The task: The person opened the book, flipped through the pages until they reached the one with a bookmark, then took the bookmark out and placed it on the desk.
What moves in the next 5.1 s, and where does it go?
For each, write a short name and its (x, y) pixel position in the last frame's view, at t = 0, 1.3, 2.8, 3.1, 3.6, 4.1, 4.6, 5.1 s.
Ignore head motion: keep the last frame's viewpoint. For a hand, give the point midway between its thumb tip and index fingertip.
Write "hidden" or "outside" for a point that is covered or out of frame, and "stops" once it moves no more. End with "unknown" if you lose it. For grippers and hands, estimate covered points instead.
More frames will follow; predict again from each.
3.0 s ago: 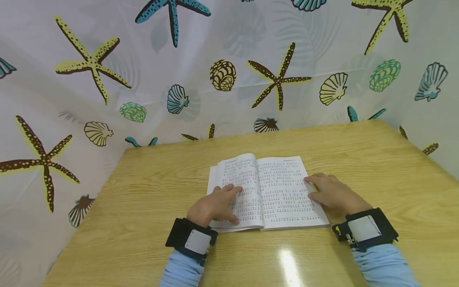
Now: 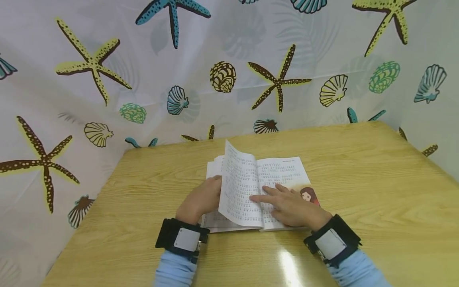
right hand: (261, 200) (277, 194) (302, 186) (303, 178) (300, 179) (269, 182) (259, 201) (259, 201)

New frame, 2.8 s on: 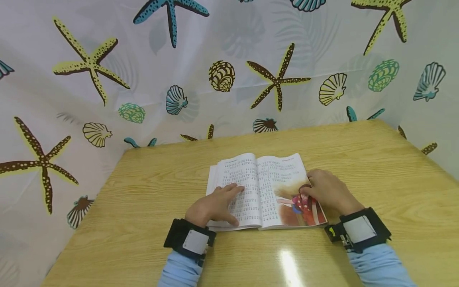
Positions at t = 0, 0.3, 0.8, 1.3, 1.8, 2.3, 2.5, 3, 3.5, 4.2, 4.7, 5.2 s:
right hand: (302, 186) (303, 177) (299, 178) (268, 181) (258, 200) (259, 200) (259, 200) (259, 201) (284, 189) (277, 190) (276, 195) (282, 197)

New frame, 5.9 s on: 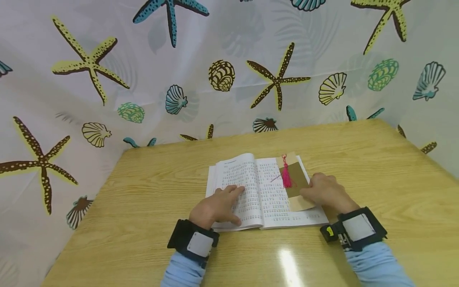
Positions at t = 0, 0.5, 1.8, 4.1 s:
brown bookmark with pink tassel: (295, 181) (305, 178) hidden (343, 179)
right hand: (305, 192) (314, 189) unknown

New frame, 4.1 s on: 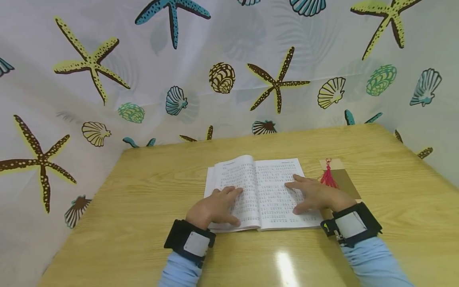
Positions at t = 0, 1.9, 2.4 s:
green illustrated storybook: (259, 193) (283, 194) (281, 194)
left hand: (243, 204) (274, 212) (271, 215)

